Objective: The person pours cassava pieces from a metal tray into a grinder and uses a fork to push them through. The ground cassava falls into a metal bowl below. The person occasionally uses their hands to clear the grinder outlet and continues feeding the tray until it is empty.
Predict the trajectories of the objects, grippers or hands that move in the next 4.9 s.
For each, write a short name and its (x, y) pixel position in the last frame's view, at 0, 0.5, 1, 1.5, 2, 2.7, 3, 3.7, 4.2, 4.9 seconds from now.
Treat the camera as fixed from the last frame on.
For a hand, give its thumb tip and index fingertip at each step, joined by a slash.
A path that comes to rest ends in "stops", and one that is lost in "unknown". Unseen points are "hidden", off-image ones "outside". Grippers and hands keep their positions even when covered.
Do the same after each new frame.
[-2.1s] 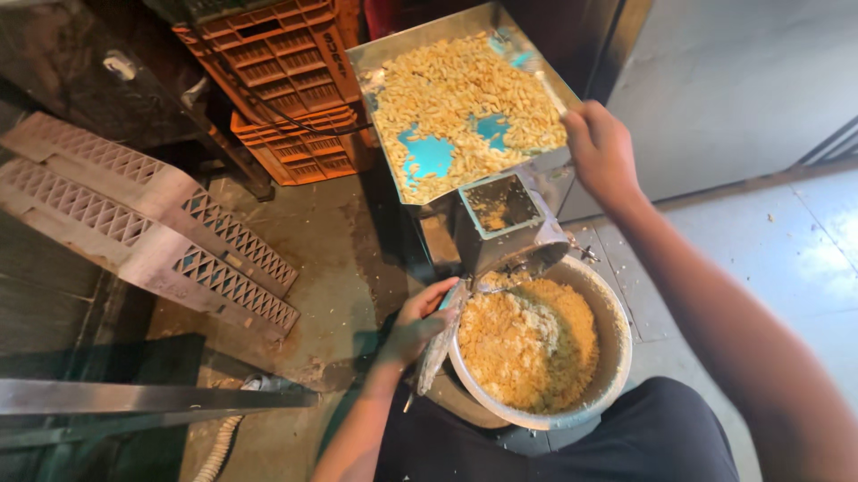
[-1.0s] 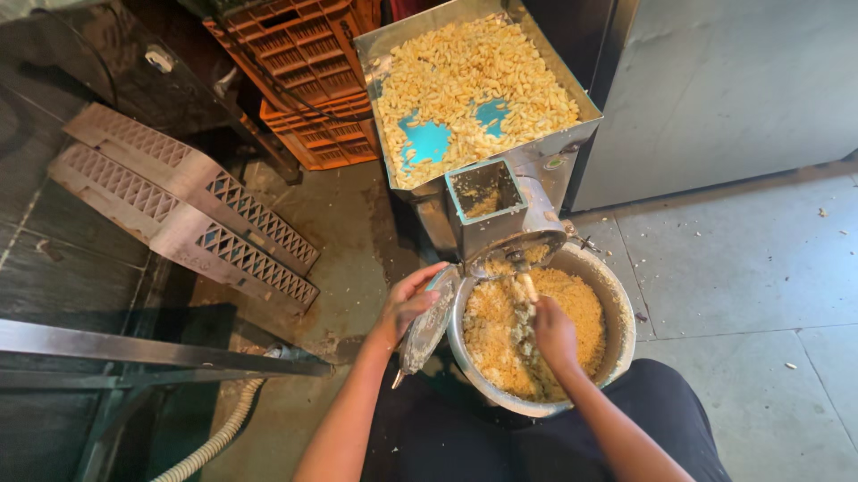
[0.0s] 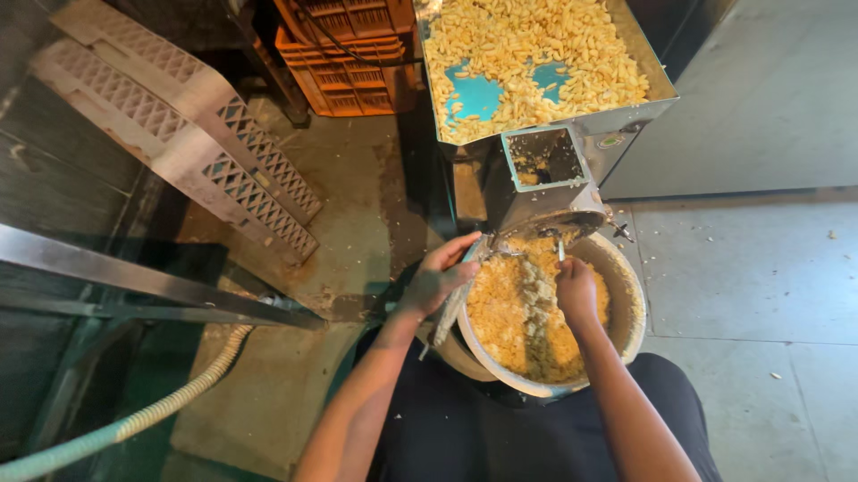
metal fork: (560, 249) (561, 309) (598, 222) (543, 283) (554, 278) (544, 276) (563, 295) (553, 246) (561, 234) (568, 264)
right hand: (569, 261)/(564, 265) (580, 317)/(578, 326) (600, 235)/(601, 237) (559, 298)/(543, 305) (561, 295)/(556, 293) (558, 313)/(547, 278) (577, 334)/(573, 304) (557, 273)/(555, 246) (561, 251)/(562, 236) (572, 271)/(567, 258)

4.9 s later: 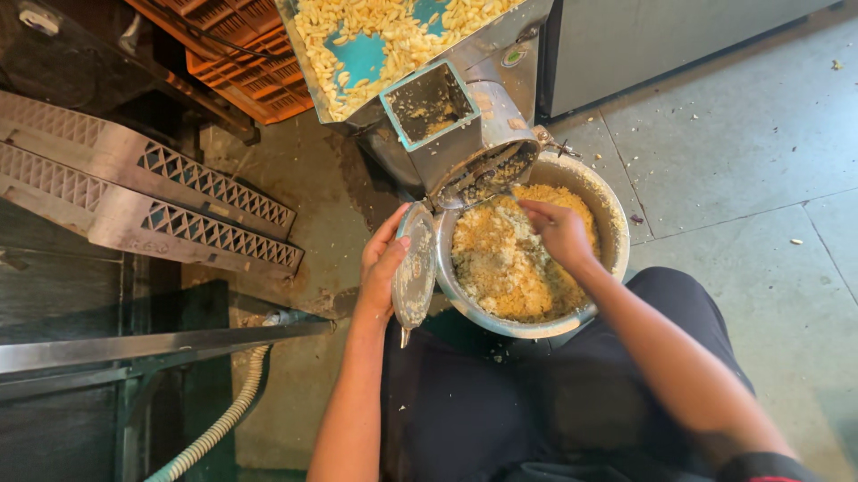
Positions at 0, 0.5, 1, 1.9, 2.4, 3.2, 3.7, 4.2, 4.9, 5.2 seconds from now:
metal fork: (520, 205) (559, 225) (567, 288) (572, 277) (540, 278) (571, 235) (638, 133) (569, 110) (542, 207) (523, 153)
round hinged metal grinder cover: (414, 266) (415, 266) (414, 263) (404, 249) (383, 248) (510, 217) (486, 186) (476, 191) (470, 195) (470, 195)
metal latch bolt with wing nut: (563, 147) (563, 147) (563, 147) (563, 147) (563, 147) (563, 147) (563, 147) (551, 162) (524, 177) (524, 177)
left hand: (405, 241)/(409, 209) (407, 240)/(402, 207) (409, 241)/(400, 209) (410, 234)/(398, 206) (412, 229)/(379, 203) (514, 216)/(513, 197) (489, 195)/(510, 164) (488, 191)/(508, 161) (545, 243)/(534, 218) (483, 169)/(488, 157)
right hand: (525, 211)/(518, 199) (593, 270)/(576, 240) (608, 299)/(579, 282) (585, 293)/(587, 302) (583, 300)/(573, 290) (577, 247)/(577, 248) (614, 170)/(614, 178) (557, 139)/(552, 154) (531, 243)/(532, 230) (543, 210)/(548, 189)

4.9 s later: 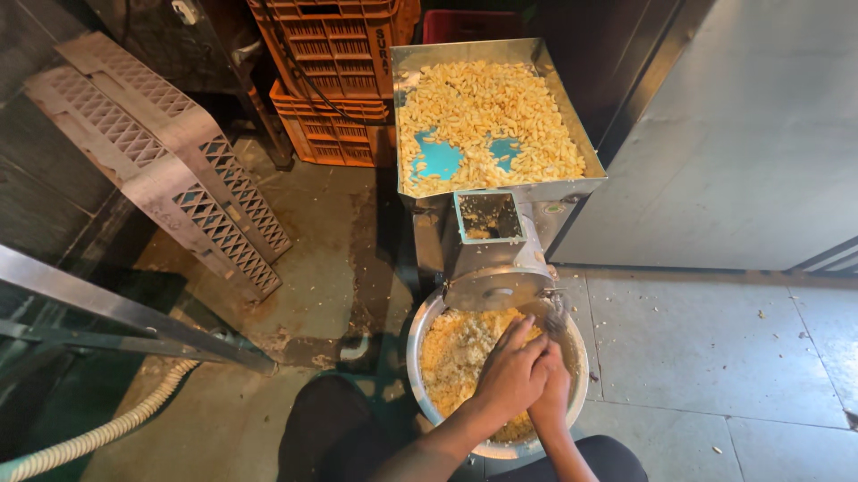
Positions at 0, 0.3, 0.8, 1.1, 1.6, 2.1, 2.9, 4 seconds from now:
metal fork: (554, 325) (557, 274) (562, 173) (558, 178) (557, 175) (567, 174) (557, 191) hidden
metal latch bolt with wing nut: (554, 292) (554, 292) (556, 291) (554, 292) (553, 288) (561, 294) (558, 299) (561, 270)
left hand: (552, 356)/(547, 331) (530, 272)/(536, 265) (518, 203)/(519, 199) (519, 201)/(516, 199) (518, 200)/(514, 197) (527, 202)/(517, 201) (517, 208)/(512, 209) (503, 191)/(496, 197)
right hand: (531, 353)/(534, 343) (554, 327)/(563, 312) (559, 299)/(550, 296) (558, 295)/(551, 288) (558, 298)/(546, 296) (577, 296)/(568, 297) (568, 293)/(565, 289) outside

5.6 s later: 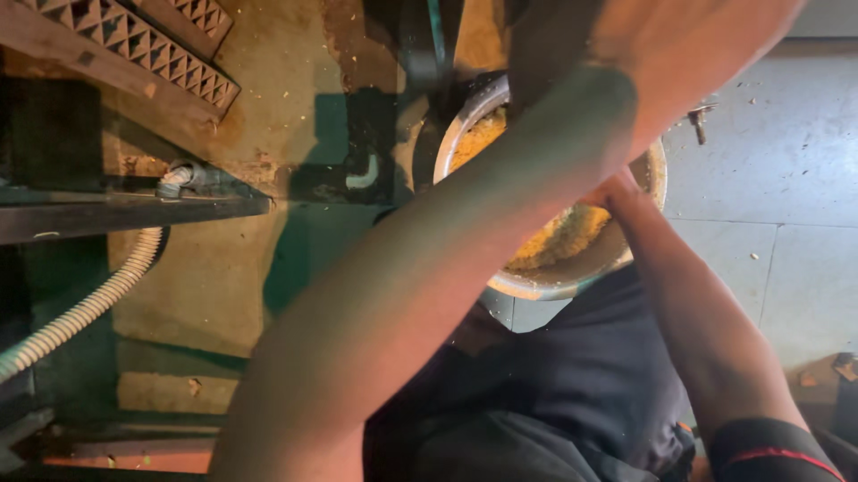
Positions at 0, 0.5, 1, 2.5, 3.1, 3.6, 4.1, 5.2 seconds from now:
metal latch bolt with wing nut: (805, 144) (805, 144) (805, 144) (805, 144) (805, 144) (805, 144) (805, 144) (796, 126)
small black bowl: hidden (552, 206) (575, 184) (760, 301) outside hidden hidden hidden
right hand: (550, 180)/(564, 130) (531, 217)/(539, 180) (581, 184)/(586, 162) outside/(792, 274) unknown

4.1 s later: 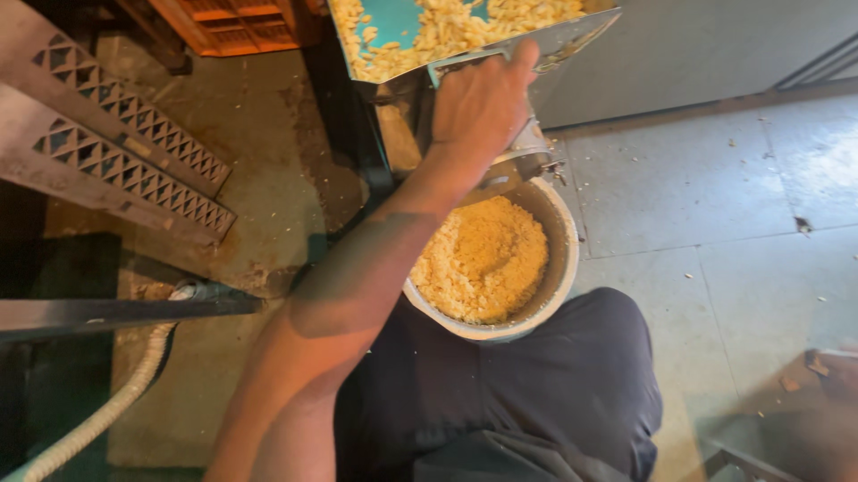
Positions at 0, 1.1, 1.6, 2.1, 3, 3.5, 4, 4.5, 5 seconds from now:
metal fork: (560, 55) (547, 56) (547, 48) outside outside outside stops
metal latch bolt with wing nut: (555, 169) (551, 163) (549, 165) (575, 108) hidden hidden hidden hidden hidden
heap of pale cassava pieces: (456, 24) (456, 24) (456, 24) (456, 24) (456, 24) (456, 24) outside outside outside
left hand: (529, 71)/(520, 61) (515, 73)/(509, 59) (519, 65)/(507, 60) (531, 41)/(522, 40) outside outside outside outside outside
right hand: (818, 317)/(790, 288) (567, 171)/(558, 187) (568, 163)/(541, 180) (507, 287)/(515, 260) (699, 100)/(690, 120) outside outside outside outside

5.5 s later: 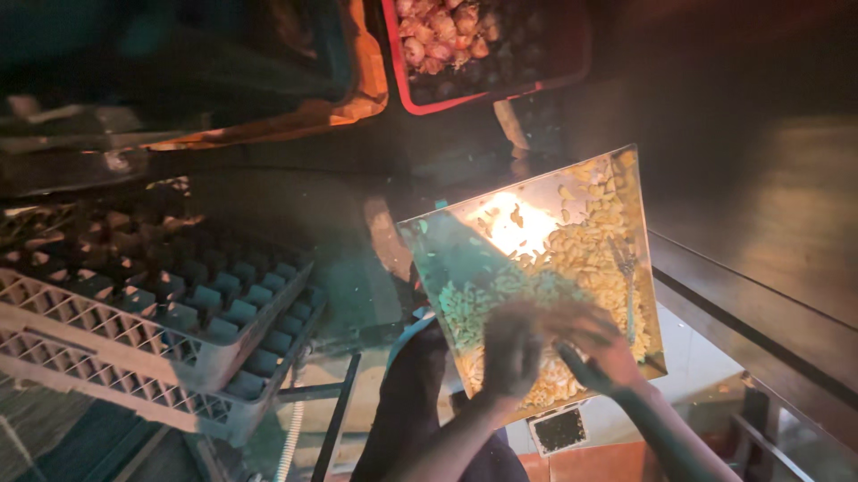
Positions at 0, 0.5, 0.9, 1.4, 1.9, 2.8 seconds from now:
heap of pale cassava pieces: (552, 311) (556, 317) (575, 330) (604, 342) (589, 352) (541, 351)
left hand: (535, 330)/(536, 308) (532, 299)/(528, 278) (493, 295)/(487, 268) (459, 212)/(449, 193) (461, 221)/(451, 205) (597, 257)/(609, 218)
right hand: (554, 340)/(546, 325) (527, 301)/(517, 280) (501, 258)/(498, 241) (458, 272)/(459, 258) (491, 266)/(488, 264) (634, 354)/(649, 334)

